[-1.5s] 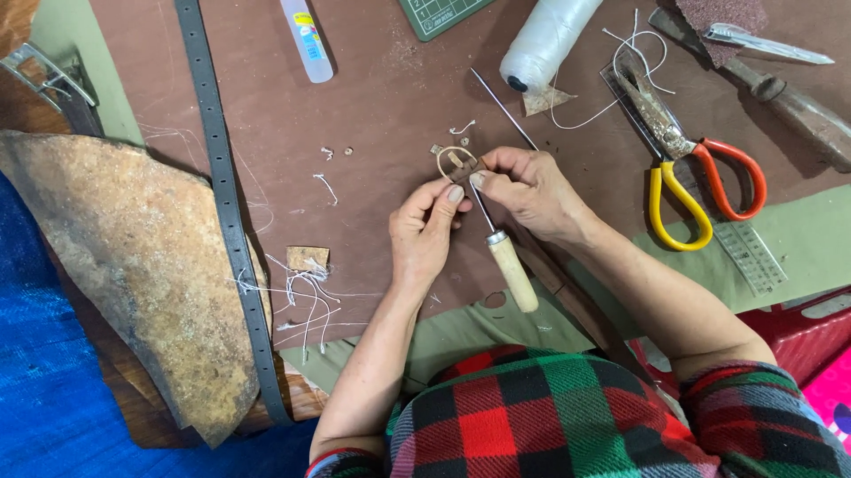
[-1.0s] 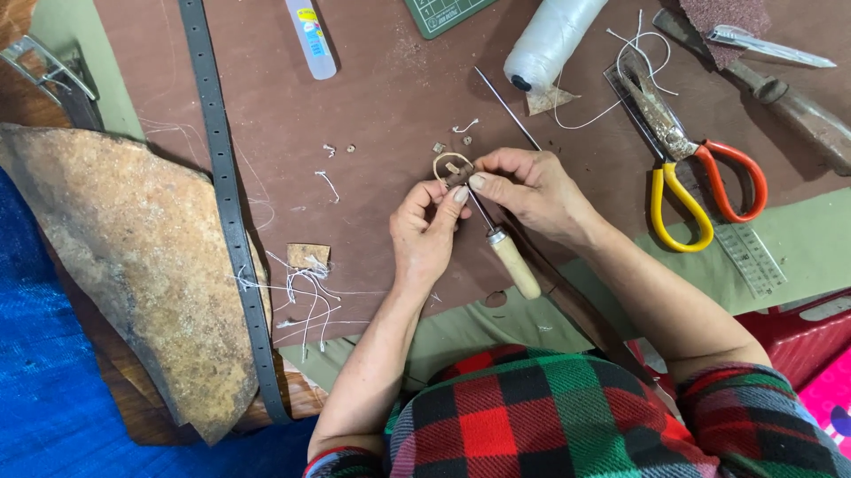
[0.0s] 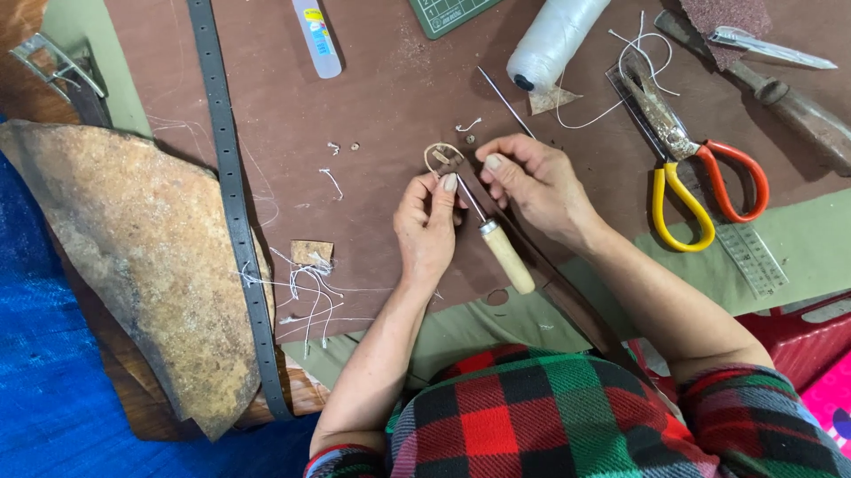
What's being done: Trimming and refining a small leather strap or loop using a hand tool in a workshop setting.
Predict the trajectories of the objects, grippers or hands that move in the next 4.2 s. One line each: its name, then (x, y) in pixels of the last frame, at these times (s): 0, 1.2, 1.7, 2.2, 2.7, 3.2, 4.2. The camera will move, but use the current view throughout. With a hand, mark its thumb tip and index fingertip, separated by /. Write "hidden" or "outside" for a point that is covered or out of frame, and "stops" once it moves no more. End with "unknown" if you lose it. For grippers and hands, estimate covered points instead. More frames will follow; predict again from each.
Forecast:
wooden-handled awl: (497, 244) (526, 211) (495, 183) (509, 176) (482, 176) (485, 146) (487, 150)
left hand: (450, 177)/(457, 184) (447, 177)/(442, 171) (445, 181)/(443, 172) (447, 183)/(440, 170) (454, 180)/(448, 169) stops
right hand: (490, 159)/(481, 159) (525, 229)/(521, 192) (535, 197)/(493, 200) (530, 187)/(515, 169) (507, 191)/(499, 196) (491, 144)/(495, 136) (493, 143)/(492, 129)

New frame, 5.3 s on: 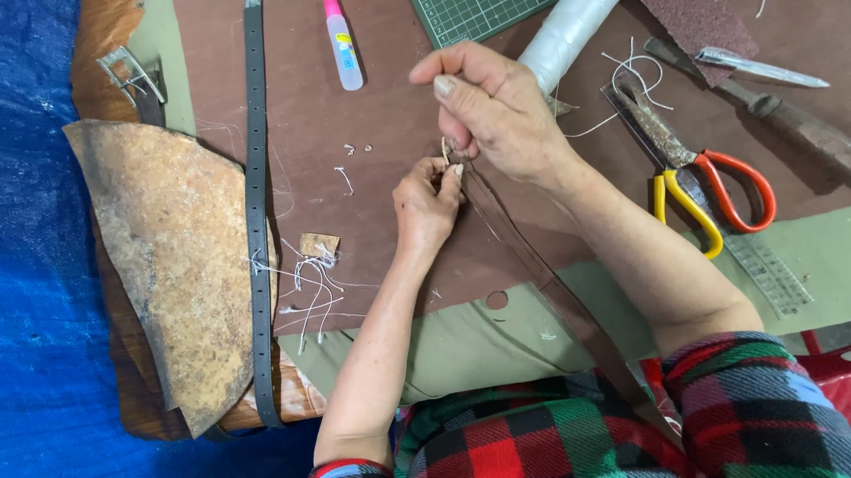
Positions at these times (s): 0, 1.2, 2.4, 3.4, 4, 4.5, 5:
wooden-handled awl: hidden (416, 154) (427, 157) (409, 179) (438, 224) hidden hidden
brown leather strap with ring buckle: (453, 159) (355, 138) (368, 142) (348, 139) (384, 159) (410, 204) (411, 213)
left hand: (455, 169)/(457, 170) (350, 147)/(345, 137) (365, 154)/(360, 144) (355, 150)/(346, 139) (379, 164)/(376, 153) (387, 198)/(399, 195) (388, 210)/(394, 215)
right hand: (440, 82)/(418, 80) (427, 167)/(404, 150) (432, 167)/(421, 150) (420, 198)/(400, 167) (402, 183)/(393, 139) (424, 199)/(404, 174) (427, 216)/(414, 186)

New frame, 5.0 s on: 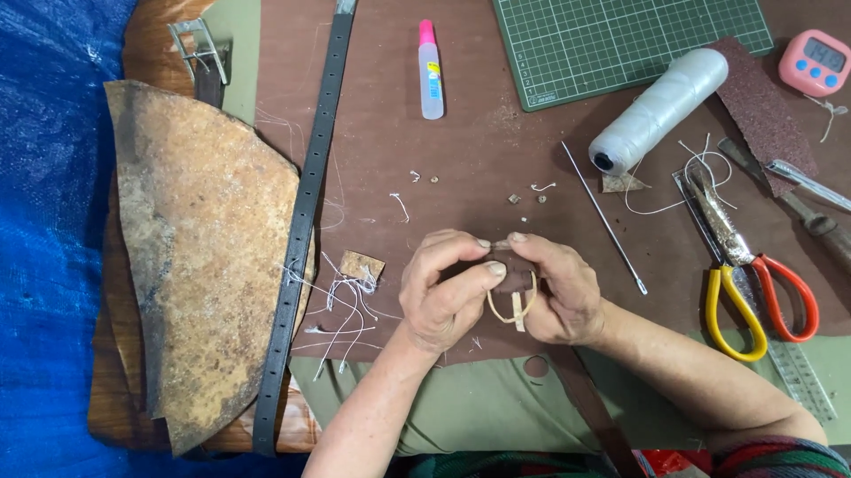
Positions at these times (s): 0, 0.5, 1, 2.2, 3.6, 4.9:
brown leather strap with ring buckle: (512, 272) (504, 261) (496, 246) (487, 246) (499, 269) (486, 227)
left hand: (493, 266)/(502, 273) (482, 257)/(491, 261) (473, 239)/(482, 238) (471, 235)/(479, 235) (483, 270)/(486, 252) (473, 229)/(481, 217)
right hand: (519, 276)/(514, 242) (521, 262)/(510, 234) (511, 250)/(498, 219) (511, 240)/(487, 219) (516, 258)/(499, 244) (502, 236)/(486, 205)

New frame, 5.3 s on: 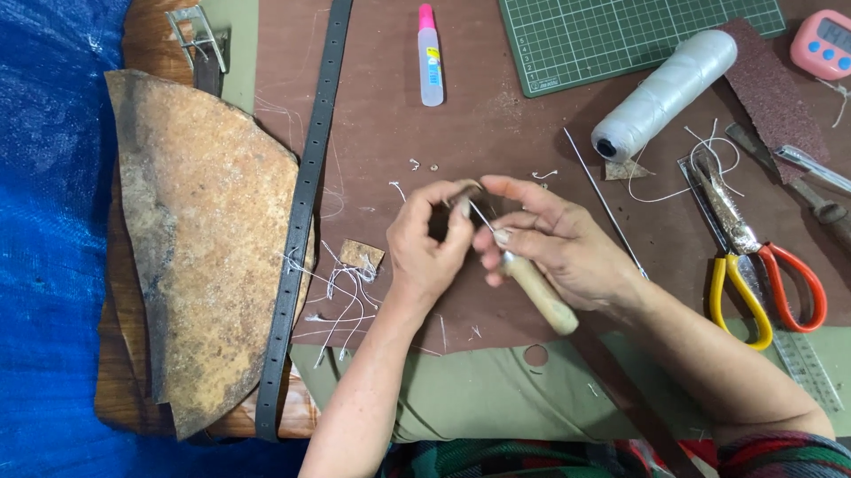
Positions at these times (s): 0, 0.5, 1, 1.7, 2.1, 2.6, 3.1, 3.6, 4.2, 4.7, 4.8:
wooden-handled awl: (524, 276) (524, 238) (543, 232) (573, 239) (556, 246) (548, 264) (539, 277) (564, 264) (546, 272) (530, 251) (540, 261)
brown leather strap with ring buckle: (471, 197) (468, 190) (486, 200) (493, 207) (487, 203) (494, 206) (493, 207) (501, 217) stops
left hand: (461, 205)/(460, 189) (466, 204)/(465, 192) (482, 213)/(481, 213) (487, 222)/(488, 215) (484, 215)/(487, 206) (487, 219)/(486, 202) (498, 222)/(487, 203) (495, 224)/(495, 211) stops
right hand: (499, 237)/(483, 187) (539, 276)/(493, 226) (537, 243)/(535, 217) (544, 260)/(545, 249) (523, 257)/(539, 240) (549, 280)/(535, 241) (547, 268)/(513, 260) (557, 283)/(544, 249) (553, 266)/(528, 254) (543, 277)/(529, 235) (543, 274)/(529, 243)

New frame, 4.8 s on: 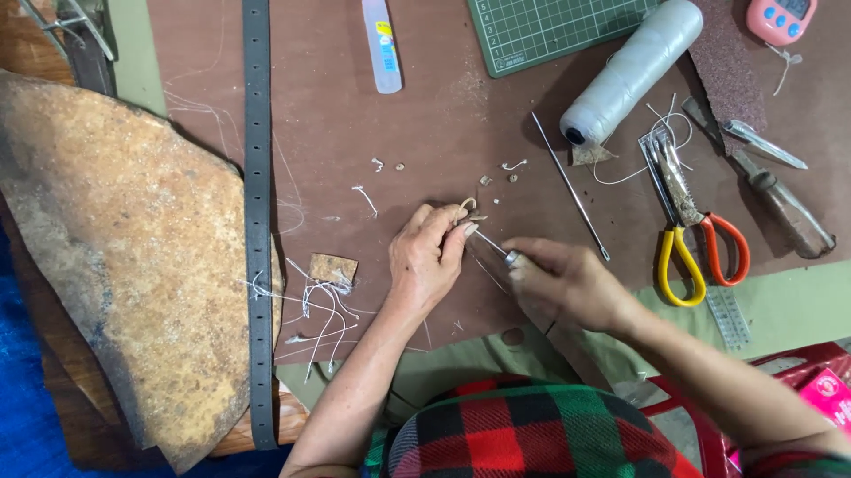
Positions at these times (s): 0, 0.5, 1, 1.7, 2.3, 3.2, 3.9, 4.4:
wooden-handled awl: (515, 260) (499, 241) (509, 270) (505, 262) (503, 259) (500, 259) (508, 283) (509, 284)
brown leather strap with ring buckle: (471, 216) (469, 217) (465, 215) (459, 211) (458, 211) (455, 209) (467, 219) (464, 219)
right hand: (519, 273)/(503, 241) (518, 276)/(503, 236) (512, 271)/(491, 251) (509, 260)/(489, 245) (508, 257)/(489, 239) (501, 259)/(485, 243) (505, 286)/(490, 255) (511, 289)/(492, 256)

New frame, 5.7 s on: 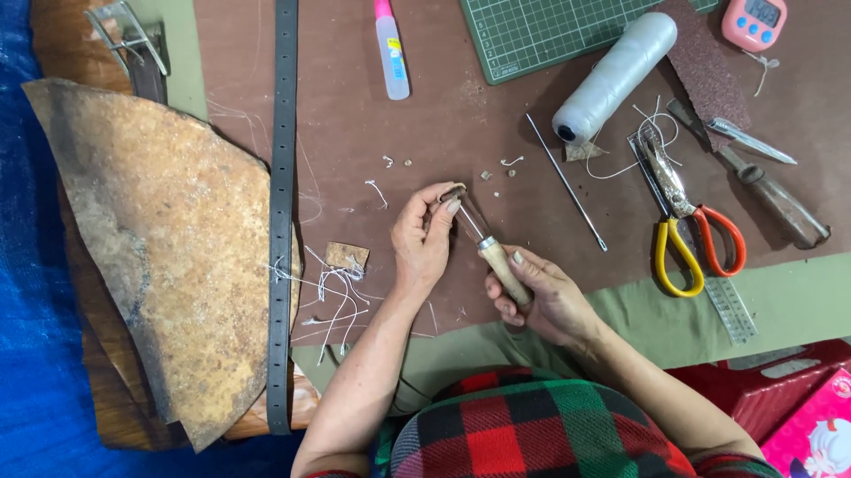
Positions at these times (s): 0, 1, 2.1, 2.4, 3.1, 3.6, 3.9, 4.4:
wooden-handled awl: (499, 262) (491, 259) (469, 267) (470, 267) (479, 293) (473, 287) (473, 277) (499, 256)
brown leather strap with ring buckle: (453, 194) (453, 192) (434, 188) (434, 189) (450, 221) (446, 218) (440, 202) (456, 190)
left hand: (454, 200)/(450, 184) (455, 198)/(450, 181) (434, 195)/(434, 183) (435, 194)/(436, 181) (450, 227)/(447, 209) (439, 223)/(443, 203) (438, 212)/(436, 193) (459, 197)/(453, 179)
right hand: (512, 254)/(485, 247) (497, 253)/(477, 266) (496, 189)/(482, 176) (541, 231)/(534, 213) (500, 221)/(491, 198) (443, 150)/(438, 136) (518, 227)/(509, 226) (505, 271)/(494, 240)

